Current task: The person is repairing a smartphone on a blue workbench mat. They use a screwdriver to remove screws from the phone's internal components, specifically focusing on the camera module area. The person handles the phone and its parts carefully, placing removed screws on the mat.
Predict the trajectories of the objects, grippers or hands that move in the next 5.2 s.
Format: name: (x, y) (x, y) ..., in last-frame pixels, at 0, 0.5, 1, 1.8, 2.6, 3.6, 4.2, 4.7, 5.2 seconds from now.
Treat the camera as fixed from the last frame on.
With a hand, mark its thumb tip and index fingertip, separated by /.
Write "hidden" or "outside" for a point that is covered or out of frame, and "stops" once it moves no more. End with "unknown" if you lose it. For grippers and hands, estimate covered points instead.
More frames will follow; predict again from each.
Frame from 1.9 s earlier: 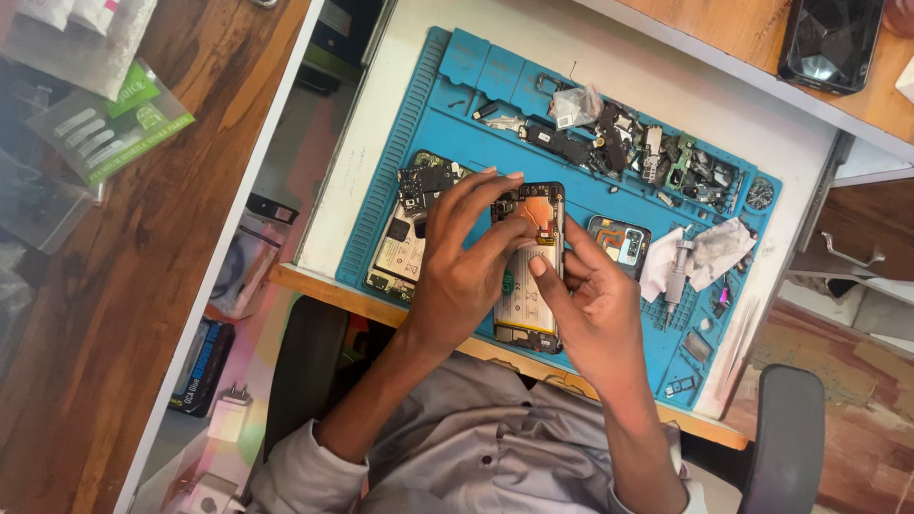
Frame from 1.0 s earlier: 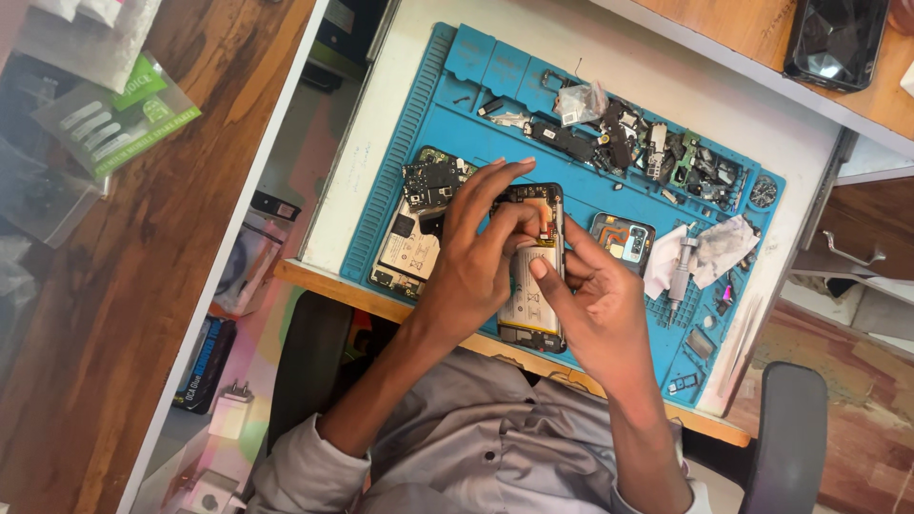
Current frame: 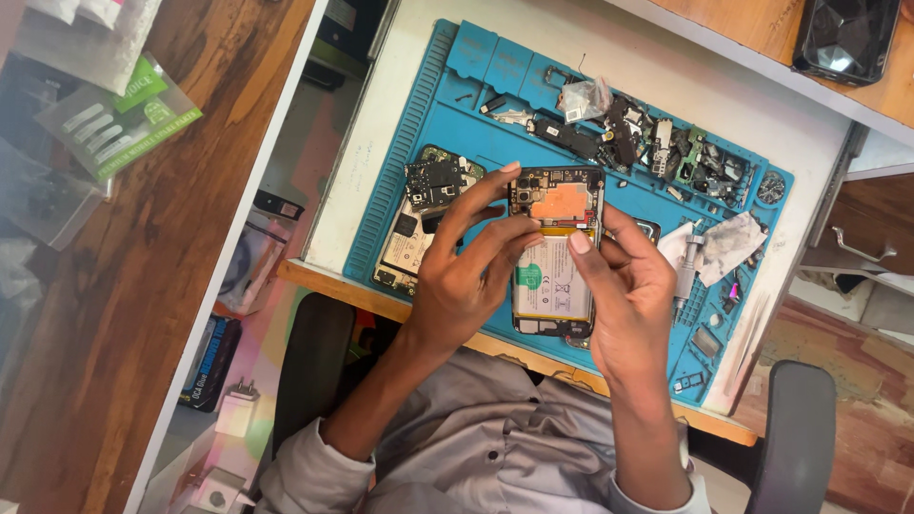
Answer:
opened smartphone with orange patch and yellow-edged battery: (556, 254) (558, 261) (561, 262) (560, 261) (560, 259) (549, 261) (551, 263) (559, 283) (488, 304)
left hand: (535, 237)/(530, 219) (540, 249)/(523, 216) (545, 257)/(530, 229) (545, 251)/(533, 225) (545, 251)/(532, 231) (530, 244)/(521, 219) (536, 250)/(527, 225) (516, 256)/(498, 168) (408, 241)/(465, 256)
right hand: (576, 242)/(581, 201) (582, 238)/(575, 216) (576, 241)/(582, 208) (574, 241)/(585, 210) (581, 242)/(576, 213) (596, 244)/(575, 203) (584, 237)/(572, 197) (593, 241)/(568, 208) (544, 323)/(494, 321)

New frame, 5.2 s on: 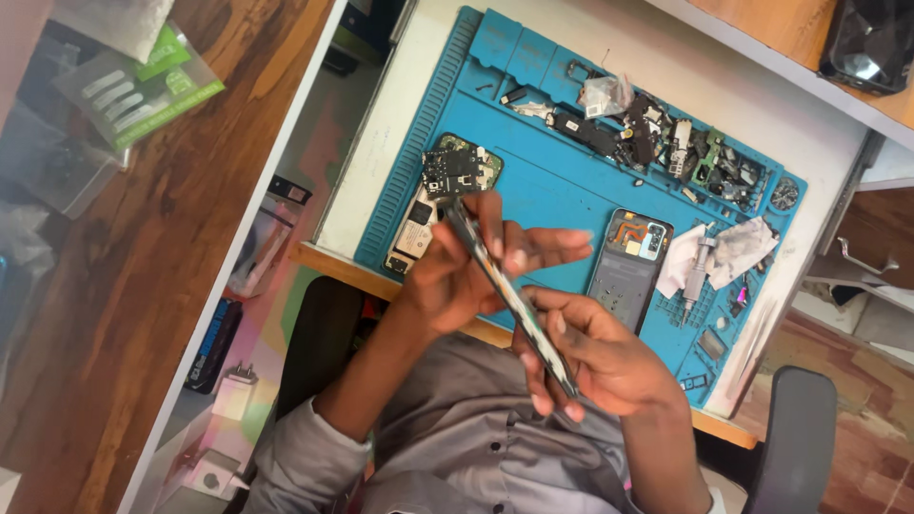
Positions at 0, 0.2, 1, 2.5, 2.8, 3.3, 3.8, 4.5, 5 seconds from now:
opened smartphone with orange patch and yellow-edged battery: (511, 300) (506, 299) (512, 271) (518, 277) (522, 279) (538, 275) (551, 260) stops
left hand: (439, 231)/(494, 250) (433, 250)/(505, 257) (517, 211)/(542, 184) (545, 229)/(546, 210) (548, 231)/(547, 214) (565, 223)/(555, 218) (578, 215)/(564, 203) stops
right hand: (566, 321)/(512, 318) (556, 319)/(521, 313) (561, 283)/(554, 271) (560, 282)/(558, 286) (564, 284)/(562, 288) (582, 275)/(584, 280) (593, 261)/(600, 263) stops

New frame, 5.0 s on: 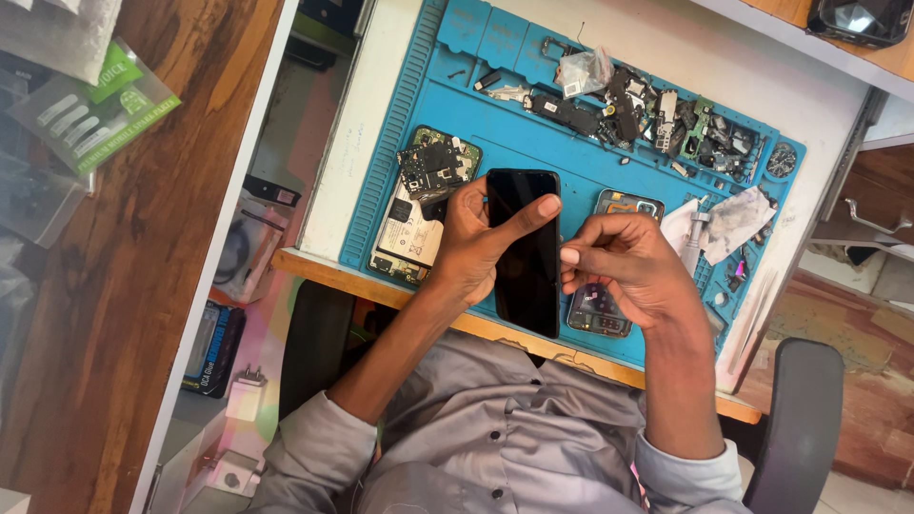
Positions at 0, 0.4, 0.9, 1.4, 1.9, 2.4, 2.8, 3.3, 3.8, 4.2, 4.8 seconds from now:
opened smartphone with orange patch and yellow-edged battery: (526, 251) (526, 253) (527, 255) (528, 255) (526, 249) (556, 225) (504, 240) (522, 258) (531, 253) (533, 262) (521, 257)
silver precision screwdriver: (693, 244) (693, 244) (693, 244) (693, 244) (693, 244) (693, 244) (693, 244) (701, 252) (733, 239) (702, 198) (725, 202)
left hand: (548, 207)/(536, 195) (551, 209)/(540, 196) (551, 213)/(539, 199) (552, 214)/(540, 200) (541, 201)/(531, 193) (551, 211)/(513, 129) (515, 215)/(525, 131) (530, 248)/(551, 156) (551, 243)/(557, 153) (557, 241)/(574, 171) (540, 234)/(520, 153)
right hand: (570, 254)/(576, 253) (572, 255)/(577, 254) (571, 256)/(578, 257) (572, 256)/(578, 257) (583, 239)/(573, 244) (576, 259)/(594, 220) (606, 252)/(615, 229) (694, 270)/(709, 256) (741, 253)/(747, 225) (708, 202)/(719, 186) (719, 209)/(762, 170)

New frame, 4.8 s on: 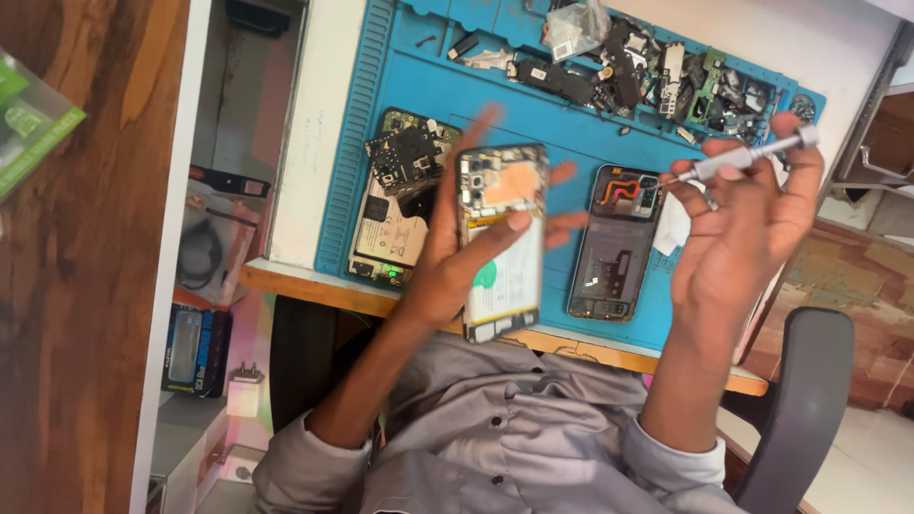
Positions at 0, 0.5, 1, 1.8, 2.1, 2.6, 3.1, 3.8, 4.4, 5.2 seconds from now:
opened smartphone with orange patch and yellow-edged battery: (503, 243) (498, 222) (526, 217) (498, 224) stops
silver precision screwdriver: (738, 160) (700, 172) (605, 182) (552, 187) (551, 186) (550, 193) (577, 191) (576, 181) (565, 186) (552, 193)
black motherboard cover with graphite flap: (407, 157) (407, 157) (407, 157) (400, 161) (395, 156) (394, 168) (502, 188) (506, 172) (502, 172) (497, 174)
left hand: (519, 220)/(494, 120) (536, 205)/(489, 113) (566, 240)/(512, 115) (420, 163)/(390, 121) (415, 167)/(379, 119) (409, 156)/(395, 133) (501, 193)/(489, 144) (474, 200)/(463, 171) (476, 200)/(469, 173) (502, 206)/(465, 174)
right hand: (732, 171)/(786, 120) (652, 153)/(667, 136) (558, 184)/(572, 127) (495, 211)/(534, 136) (497, 211)/(537, 139) (497, 207)/(541, 139) (528, 194)/(534, 165) (529, 172)/(547, 149) (525, 173)/(551, 147) (516, 192)/(532, 155)

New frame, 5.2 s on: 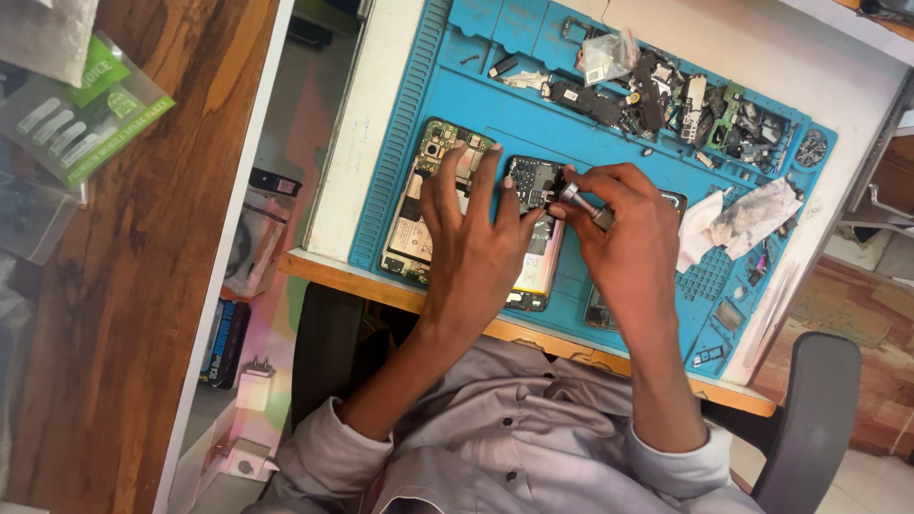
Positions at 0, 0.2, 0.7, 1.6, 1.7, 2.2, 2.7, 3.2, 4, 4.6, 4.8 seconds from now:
silver precision screwdriver: (587, 207) (585, 206) (590, 195) (660, 186) (687, 198) (700, 214) (633, 186) (698, 160) (654, 153) stops
black motherboard cover with graphite flap: (537, 186) (538, 183) (542, 184) (557, 189) stops
left hand: (538, 216)/(506, 185) (531, 219)/(507, 183) (533, 225)/(510, 190) (539, 205)/(504, 187) (538, 204)/(508, 179) (537, 211)/(535, 160) (542, 208)/(532, 159) (540, 203)/(531, 153) (553, 220)/(556, 181) (561, 230)/(570, 185) (560, 230)/(570, 188)
right hand: (552, 204)/(570, 171) (555, 203)/(570, 174) (556, 186)/(577, 178) (634, 184)/(632, 161) (671, 199)/(690, 147) (697, 210)/(746, 150) (588, 176)/(609, 145) (681, 160)/(757, 109) (638, 157)/(702, 107) (637, 152)/(704, 103) (638, 151)/(707, 102)

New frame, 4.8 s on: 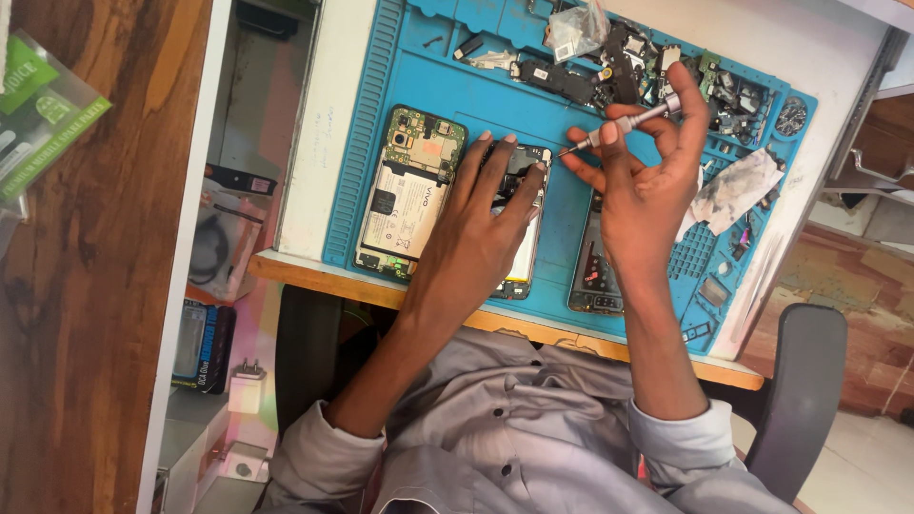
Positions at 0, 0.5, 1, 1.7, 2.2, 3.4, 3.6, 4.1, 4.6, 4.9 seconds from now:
silver precision screwdriver: (620, 128) (619, 128) (601, 139) (618, 133) (617, 134) (625, 133) (622, 133) (581, 149) (574, 156) (572, 158)
right hand: (607, 127)/(676, 70) (596, 133)/(669, 81) (589, 149)/(630, 96) (593, 140)/(673, 77) (601, 142)/(669, 84) (601, 142)/(685, 90) (596, 140)/(679, 87) (596, 157)/(597, 107) (571, 161)/(586, 121) (573, 162)/(582, 125)

